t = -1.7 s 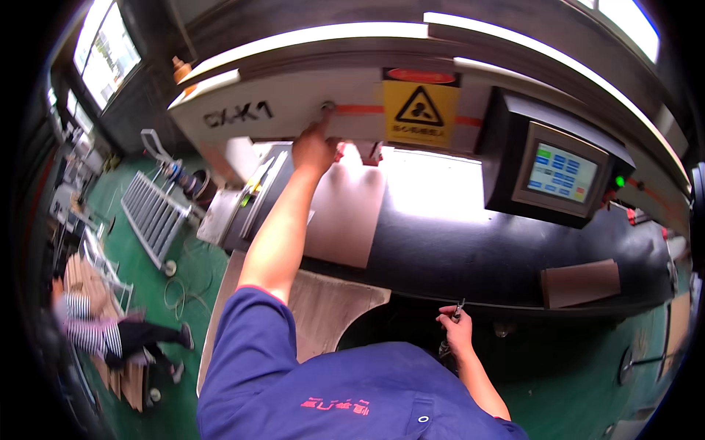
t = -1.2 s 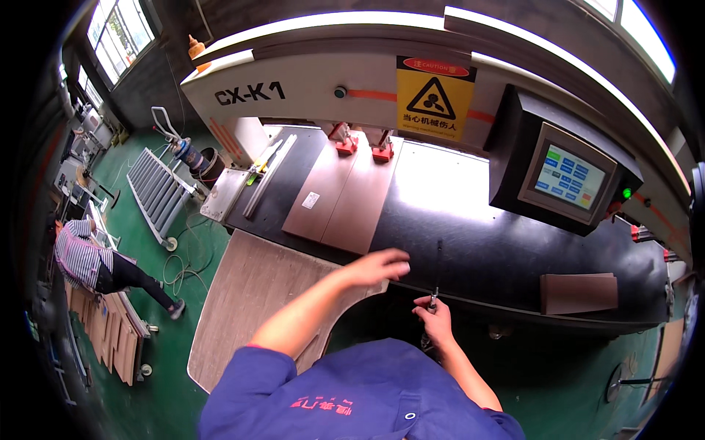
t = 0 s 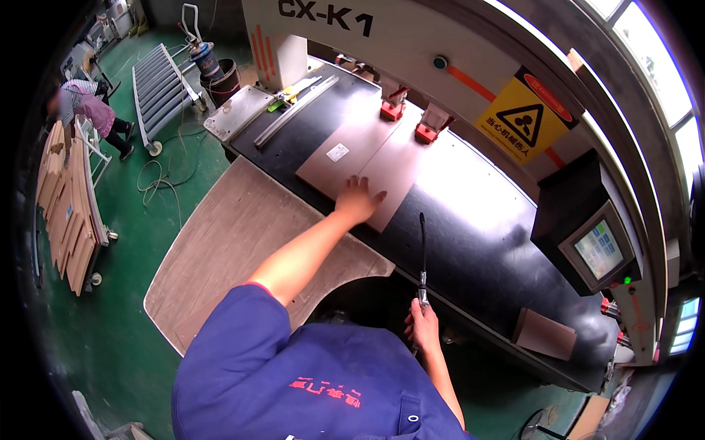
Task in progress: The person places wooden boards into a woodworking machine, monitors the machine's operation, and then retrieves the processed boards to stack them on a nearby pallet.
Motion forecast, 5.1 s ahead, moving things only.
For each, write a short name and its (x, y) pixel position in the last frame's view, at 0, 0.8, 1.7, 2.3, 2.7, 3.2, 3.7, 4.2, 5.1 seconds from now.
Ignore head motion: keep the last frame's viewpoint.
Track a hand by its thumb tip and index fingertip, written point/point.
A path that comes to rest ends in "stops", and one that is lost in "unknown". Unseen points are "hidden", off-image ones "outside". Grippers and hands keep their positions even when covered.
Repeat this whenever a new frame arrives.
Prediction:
air blow gun with long black nozzle: (423, 288) (428, 255) (445, 250) (451, 257) (450, 255) (446, 253) (434, 243) (434, 244) (426, 240)
right hand: (413, 300)/(411, 312) (423, 262)/(421, 275) (441, 256)/(437, 270) (446, 263)/(439, 274) (444, 262)/(438, 273) (441, 261)/(437, 274) (430, 252)/(427, 265) (429, 253)/(426, 267) (422, 249)/(421, 265)

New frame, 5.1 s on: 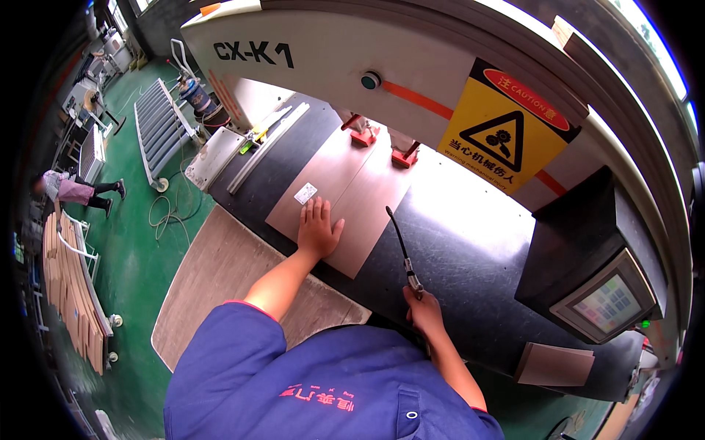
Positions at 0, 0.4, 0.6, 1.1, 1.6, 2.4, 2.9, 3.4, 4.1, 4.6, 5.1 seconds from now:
air blow gun with long black nozzle: (412, 277) (414, 278) (412, 281) (424, 295) (414, 305) (425, 292) (425, 329) (446, 352) (430, 332) (430, 259) (434, 266)
brown wooden board with white label: (317, 184) (317, 184) (317, 184) (319, 185) (331, 216) (343, 223) (343, 238) (346, 272) (346, 272) (347, 273) (354, 272)
plain brown wooden board: (367, 208) (367, 208) (367, 208) (369, 211) (382, 233) (384, 246) (387, 268) (405, 299) (417, 326) (422, 344) (422, 344)
right hand: (406, 289)/(409, 304) (407, 289)/(409, 302) (406, 291)/(407, 304) (416, 305)/(413, 319) (404, 312)/(402, 320) (405, 303)/(411, 310) (400, 340)/(408, 344) (419, 362)/(428, 363) (422, 344)/(424, 349) (423, 270)/(428, 281) (427, 268)/(431, 293)

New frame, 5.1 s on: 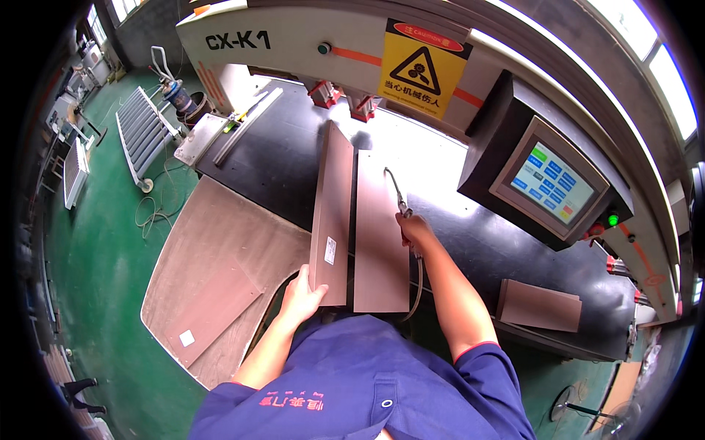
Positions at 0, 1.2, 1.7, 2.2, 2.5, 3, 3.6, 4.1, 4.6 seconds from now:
air blow gun with long black nozzle: (403, 209) (421, 269) (414, 271) (409, 271) (427, 287) (474, 331) (510, 336) (512, 328) (535, 324)
brown wooden board with white label: (332, 216) (377, 225) (389, 232) (407, 243) (446, 266) (519, 304) (552, 316) (558, 309) (557, 307)
left hand: (327, 286)/(314, 270) (367, 277)/(352, 254) (356, 281)/(342, 265) (361, 268)/(359, 267) (376, 273)/(371, 269) (453, 292)/(444, 281) (502, 285)/(496, 269) (493, 285)/(483, 284) (502, 275)/(492, 276)
right hand: (398, 212)/(405, 233) (407, 278)/(405, 288) (394, 285)/(402, 290) (390, 288)/(395, 283) (406, 301)/(411, 299) (452, 329)/(456, 326) (498, 322)/(495, 331) (502, 317)/(497, 327) (526, 314)/(528, 319)

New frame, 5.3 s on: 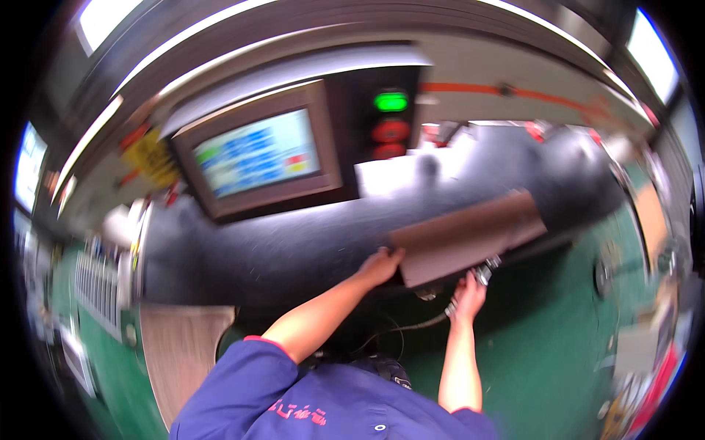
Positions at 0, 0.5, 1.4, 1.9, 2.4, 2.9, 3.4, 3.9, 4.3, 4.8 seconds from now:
air blow gun with long black nozzle: (484, 273) (335, 331) (241, 338) (257, 383) (274, 428) outside outside outside hidden hidden
short brown drilled board with white label: (169, 387) (169, 387) (178, 392) (186, 387) stops
left hand: (399, 253)/(389, 258) (273, 366)/(268, 364) (206, 394)/(199, 411) (360, 427)/(362, 427) (379, 430)/(382, 428) outside outside outside unknown
right hand: (468, 273)/(465, 278) (346, 344)/(354, 344) (256, 348)/(263, 345) (269, 383)/(268, 379) (284, 421)/(282, 419) outside outside outside unknown

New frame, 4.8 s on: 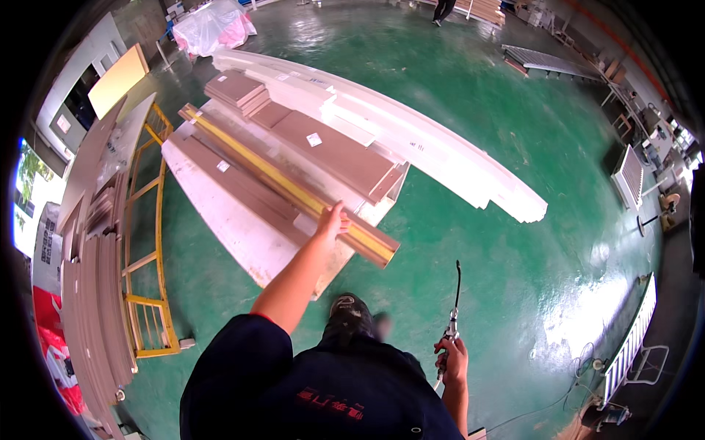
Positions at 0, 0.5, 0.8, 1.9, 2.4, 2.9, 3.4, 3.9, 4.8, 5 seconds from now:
air blow gun with long black nozzle: (452, 327) (433, 323) (428, 314) outside outside hidden hidden hidden hidden hidden
long brown drilled board: (331, 152) (331, 159) (327, 159) outside outside hidden hidden hidden hidden hidden
left hand: (342, 201)/(342, 208) (326, 170)/(326, 180) (317, 168)/(320, 168) outside outside outside unknown
right hand: (445, 342)/(444, 342) (426, 334)/(425, 335) (421, 323)/(419, 326) outside outside outside unknown

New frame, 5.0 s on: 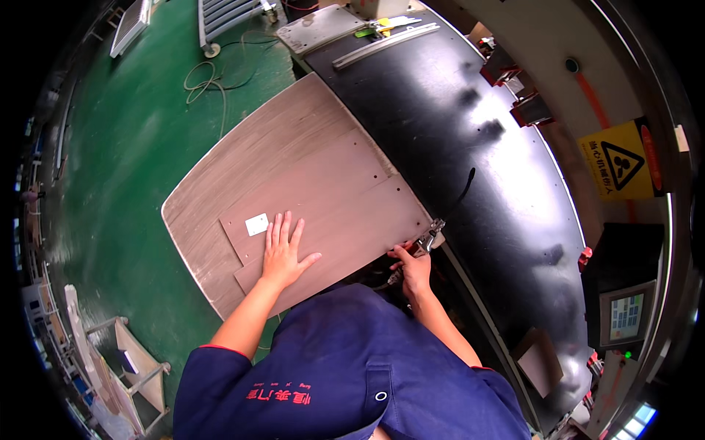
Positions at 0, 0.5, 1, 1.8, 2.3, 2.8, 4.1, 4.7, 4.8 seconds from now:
air blow gun with long black nozzle: (427, 239) (453, 240) (484, 205) (483, 190) (480, 194) (492, 183) (520, 178) (515, 172) (514, 173)
short brown drilled board with white label: (303, 196) (388, 139) (439, 115) (450, 104) stops
long brown drilled board: (336, 244) (412, 192) (467, 165) (470, 156) (469, 162) stops
left hand: (317, 254)/(302, 218) (407, 186)/(393, 153) (458, 159)/(450, 130) (473, 142)/(469, 116) (475, 139)/(472, 116) (468, 129)/(466, 102) (467, 128)/(462, 96) stops
right hand: (398, 244)/(403, 244) (426, 239)/(429, 239) (477, 206)/(463, 217) (480, 193)/(468, 198) (465, 197)/(468, 197) (477, 187)/(478, 187) (514, 176)/(508, 172) (507, 168)/(506, 162) (507, 166)/(505, 160)

